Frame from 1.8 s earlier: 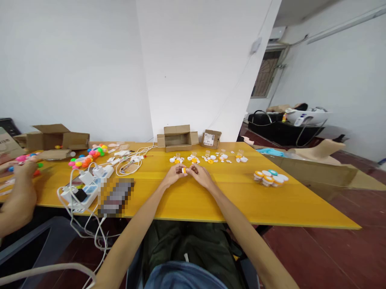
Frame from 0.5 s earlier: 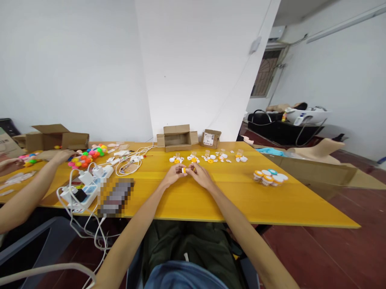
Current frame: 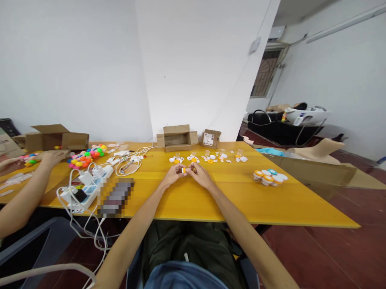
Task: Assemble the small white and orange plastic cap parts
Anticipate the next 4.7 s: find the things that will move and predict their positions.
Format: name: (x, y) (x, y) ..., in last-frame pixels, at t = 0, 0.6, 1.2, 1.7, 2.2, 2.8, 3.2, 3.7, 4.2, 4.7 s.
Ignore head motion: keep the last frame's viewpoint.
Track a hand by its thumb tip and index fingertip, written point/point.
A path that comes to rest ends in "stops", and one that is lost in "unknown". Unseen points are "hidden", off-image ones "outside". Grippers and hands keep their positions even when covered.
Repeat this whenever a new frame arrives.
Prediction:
left hand: (189, 175)/(186, 169) (189, 176)/(186, 169) (189, 174)/(187, 169) (187, 168)/(188, 171) (187, 167)/(186, 171) (188, 172)/(187, 171) (186, 167)/(184, 170) (188, 173)/(187, 171) (188, 169)/(185, 172) (188, 170)/(185, 169)

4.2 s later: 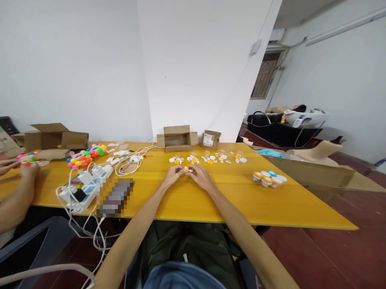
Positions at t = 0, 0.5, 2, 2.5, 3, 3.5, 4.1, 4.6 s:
white and orange cap assembly: (186, 170) (185, 170) (185, 171) (186, 171) (186, 170) (198, 168) (239, 170) hidden
right hand: (186, 173)/(184, 171) (186, 174)/(184, 171) (185, 175)/(183, 171) (186, 175)/(184, 171) (186, 174)/(184, 171) (196, 170)/(194, 166) (233, 170)/(233, 168) (240, 175)/(239, 175)

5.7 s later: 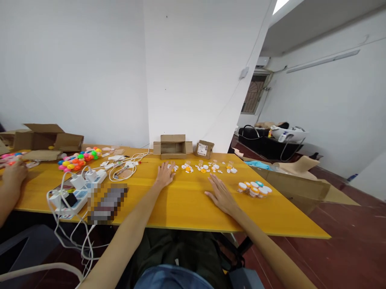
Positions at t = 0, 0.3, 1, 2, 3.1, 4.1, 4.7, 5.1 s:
left hand: (173, 173)/(175, 165) (177, 169)/(180, 160) (178, 164)/(180, 160) (172, 176)/(174, 175) (167, 179)/(172, 170) (163, 176)/(166, 168) (159, 183)/(162, 173) (160, 182)/(162, 172)
right hand: (205, 191)/(204, 177) (207, 192)/(206, 177) (206, 192)/(205, 177) (186, 185)/(181, 177) (172, 181)/(166, 180) (172, 182)/(167, 182) stops

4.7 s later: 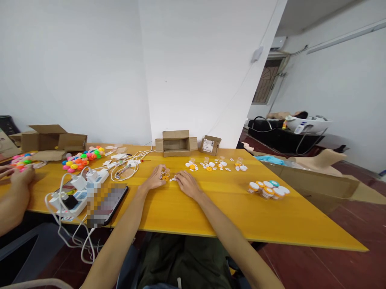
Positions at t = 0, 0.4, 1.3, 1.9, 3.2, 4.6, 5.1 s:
round white lid: hidden (162, 170) (162, 173) (159, 175) (162, 175) (174, 177) (176, 180)
left hand: (162, 182)/(166, 171) (163, 181)/(165, 171) (167, 178)/(165, 171) (160, 178)/(161, 174) (165, 177)/(168, 174) (174, 180)/(176, 178) (176, 184)/(178, 181)
right hand: (176, 180)/(173, 181) (176, 178)/(173, 180) (181, 178)/(177, 178) (179, 180)/(176, 181) (179, 179)/(174, 177) (177, 178)/(176, 177) (180, 176)/(179, 176)

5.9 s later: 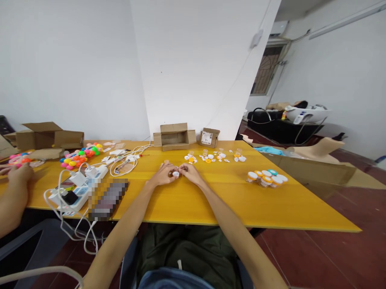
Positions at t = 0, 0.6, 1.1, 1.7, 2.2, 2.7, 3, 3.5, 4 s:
round white lid: (176, 174) (156, 160) (161, 165) hidden hidden (159, 165) stops
orange plastic ring cap: (167, 169) (167, 169) (167, 169) (169, 169) (171, 169) (173, 169) (176, 172) (176, 174) (177, 177)
left hand: (176, 177)/(178, 175) (157, 163)/(157, 161) (162, 167)/(164, 163) (166, 170)/(167, 172) (171, 167)/(173, 169) (174, 172)/(176, 172) (176, 176)/(178, 171) (177, 178)/(179, 174) (177, 176)/(177, 170)
right hand: (177, 171)/(177, 172) (180, 169)/(178, 170) (181, 169)/(179, 169) (179, 172)/(175, 170) (177, 171)/(173, 167) (182, 165)/(180, 169) (182, 166)/(181, 169) (181, 167)/(179, 169) (181, 171)/(176, 171)

